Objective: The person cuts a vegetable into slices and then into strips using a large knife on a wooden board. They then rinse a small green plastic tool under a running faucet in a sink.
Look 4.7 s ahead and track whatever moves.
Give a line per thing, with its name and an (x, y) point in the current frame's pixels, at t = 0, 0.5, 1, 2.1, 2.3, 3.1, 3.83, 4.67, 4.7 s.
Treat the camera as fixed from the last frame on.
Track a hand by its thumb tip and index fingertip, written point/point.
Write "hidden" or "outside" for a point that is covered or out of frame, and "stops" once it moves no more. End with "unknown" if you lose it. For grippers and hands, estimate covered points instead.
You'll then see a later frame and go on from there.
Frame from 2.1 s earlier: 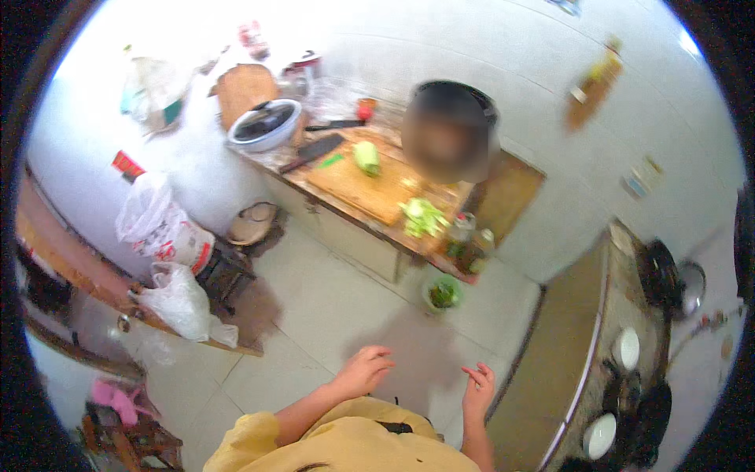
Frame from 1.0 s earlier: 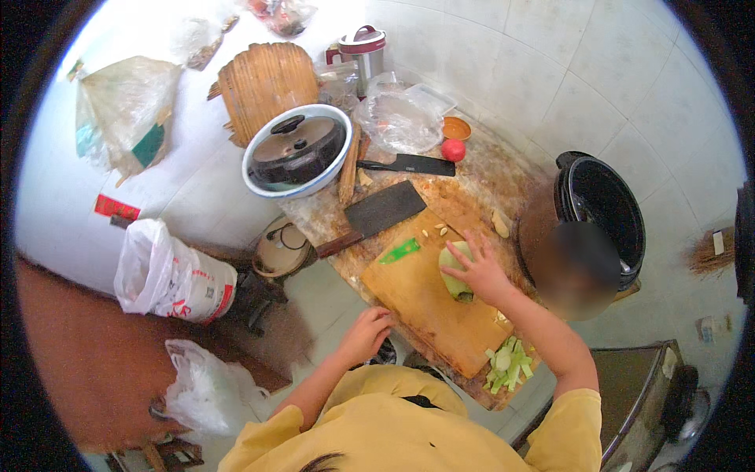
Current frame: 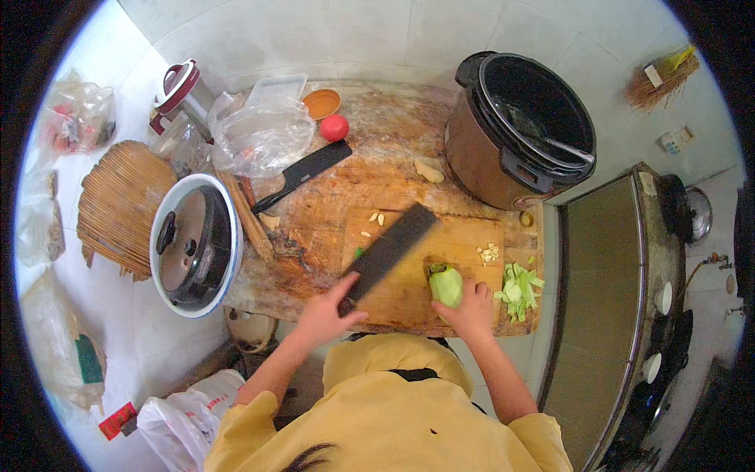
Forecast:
large cleaver with a dark wooden handle: (388, 253) (445, 292) (455, 276) (451, 257) (448, 254) (381, 251) (358, 263) (374, 258) (373, 258)
peeled pale green zucchini: (446, 286) (444, 279) (438, 286) (465, 293) (488, 303) (482, 276) (448, 235) (457, 243) (457, 243)
small round zucchini end piece: hidden hidden hidden (429, 260) (429, 260) (429, 260) (429, 260) (478, 263) (498, 260)
left hand: (362, 315)/(354, 274) (386, 329)/(397, 299) (397, 317)/(398, 294) (415, 301)/(406, 298) (407, 302)/(402, 284) (359, 309)/(348, 289) (345, 323)/(336, 306) (352, 317)/(346, 305) (352, 317)/(346, 305)
right hand: (437, 305)/(468, 280) (432, 308)/(444, 288) (430, 308)/(455, 282) (458, 306)/(475, 273) (512, 303)/(482, 280) (507, 273)/(483, 260) (441, 247)/(463, 215) (473, 272)/(483, 247) (491, 268)/(503, 243)

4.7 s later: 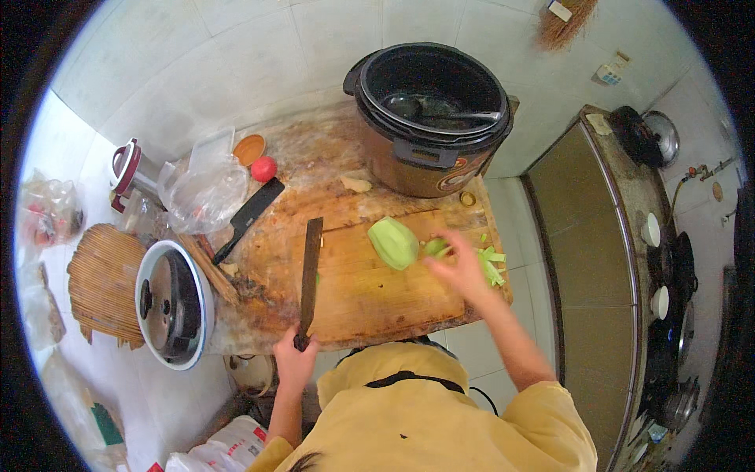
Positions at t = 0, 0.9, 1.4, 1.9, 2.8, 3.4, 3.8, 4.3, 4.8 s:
large cleaver with a dark wooden handle: (310, 277) (330, 278) (338, 279) (330, 282) (326, 281) (320, 280) (325, 277) stops
small round zucchini end piece: (436, 248) (479, 235) stops
left hand: (313, 337)/(306, 328) (334, 339)/(324, 332) (340, 339)/(333, 332) (333, 340)/(324, 334) (329, 338)/(323, 334) (322, 337)/(315, 329) stops
right hand: (435, 257)/(441, 230) (390, 244)/(396, 214) (393, 239)/(408, 214) (382, 289)/(386, 281) (368, 339)/(358, 314) (436, 306)/(445, 281) (455, 304)/(458, 281) (483, 285)/(487, 272) (488, 274)/(491, 260)

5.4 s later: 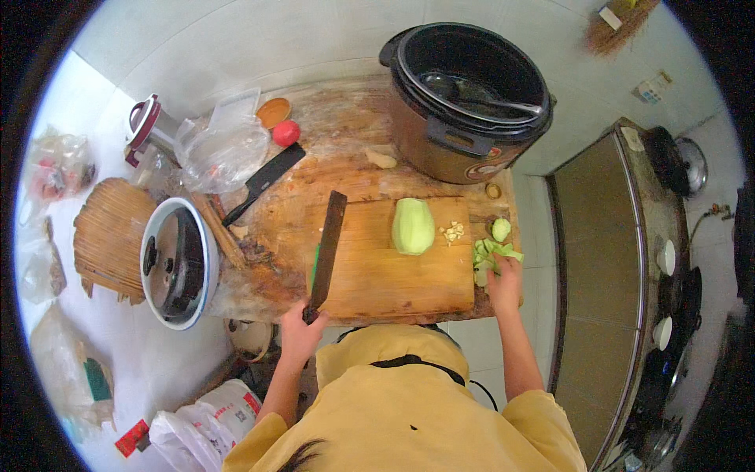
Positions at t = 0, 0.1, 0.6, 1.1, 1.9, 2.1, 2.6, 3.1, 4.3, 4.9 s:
large cleaver with a dark wooden handle: (328, 251) (330, 251) (322, 257) (330, 255) (333, 257) (339, 256) (359, 258) (370, 265) (381, 234) (368, 251)
peeled pale green zucchini: (413, 225) (413, 225) (413, 225) (413, 225) (413, 225) (413, 225) (395, 255) (387, 262) stops
left hand: (325, 312)/(320, 305) (325, 313)/(320, 305) (322, 318)/(316, 312) (326, 315)/(320, 305) (329, 319)/(320, 310) (335, 320)/(327, 311) (349, 313)/(346, 310) (353, 319)/(348, 326) (370, 272)/(371, 276) (348, 301)/(347, 312)
right hand: (491, 270)/(495, 255) (486, 267)/(489, 250) (492, 284)/(504, 268) (491, 275)/(497, 268) (516, 254)/(524, 245) (451, 229)/(458, 216) (395, 254)/(411, 238) (384, 270)/(405, 246) (386, 266)/(406, 244) (383, 268)/(399, 245)

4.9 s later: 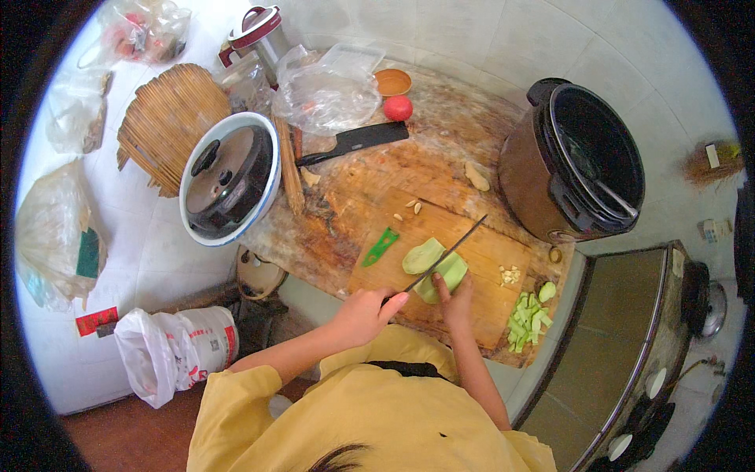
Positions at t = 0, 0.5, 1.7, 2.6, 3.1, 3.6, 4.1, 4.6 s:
large cleaver with a dark wooden handle: (440, 260) (418, 276) (451, 252) (428, 274) (442, 263) (445, 263) (450, 269) (431, 278)
left hand: (403, 298)/(391, 305) (378, 308)/(361, 329) (418, 284)/(413, 285) (389, 310)/(367, 334) (412, 289)/(388, 311) (417, 291)/(409, 293) (412, 304)/(398, 312) (389, 315)/(371, 335)

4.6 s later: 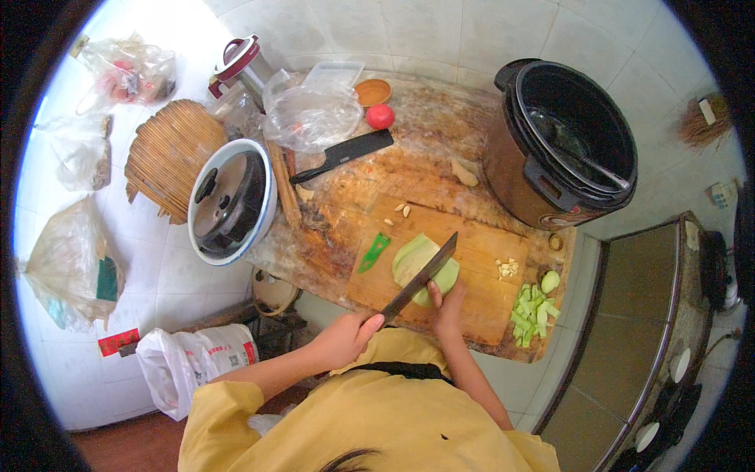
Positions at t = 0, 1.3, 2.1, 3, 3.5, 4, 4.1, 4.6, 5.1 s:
large cleaver with a dark wooden handle: (421, 277) (445, 268) (442, 270) (435, 274) (444, 269) (447, 266) (447, 266) (430, 282) (434, 278)
left hand: (381, 317)/(367, 338) (421, 299)/(412, 288) (402, 314)/(393, 321) (401, 307)/(378, 333) (418, 304)/(407, 311) (414, 306)/(409, 295) (410, 309)/(407, 301) (394, 320)/(380, 342) (400, 314)/(379, 341)

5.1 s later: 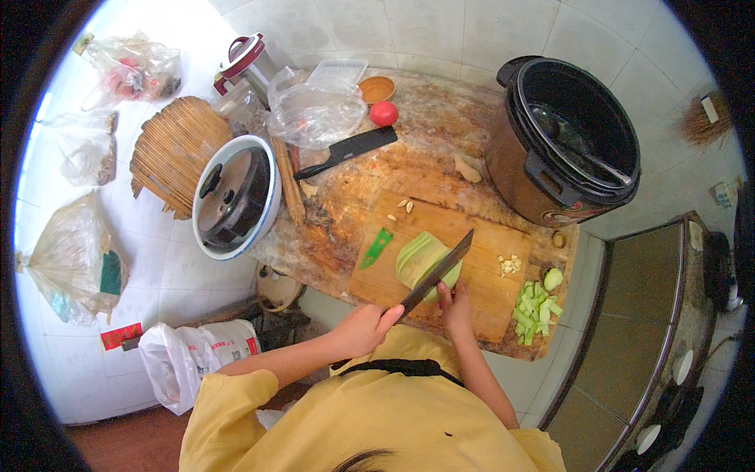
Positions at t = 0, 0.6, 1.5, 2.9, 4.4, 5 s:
large cleaver with a dark wooden handle: (435, 274) (453, 264) (444, 269) (459, 265) (428, 287) (455, 273)
left hand: (401, 309)/(379, 336) (426, 297)/(411, 312) (405, 305)/(396, 321) (430, 301)/(419, 302) (390, 318)/(376, 337) (422, 303)/(410, 316)

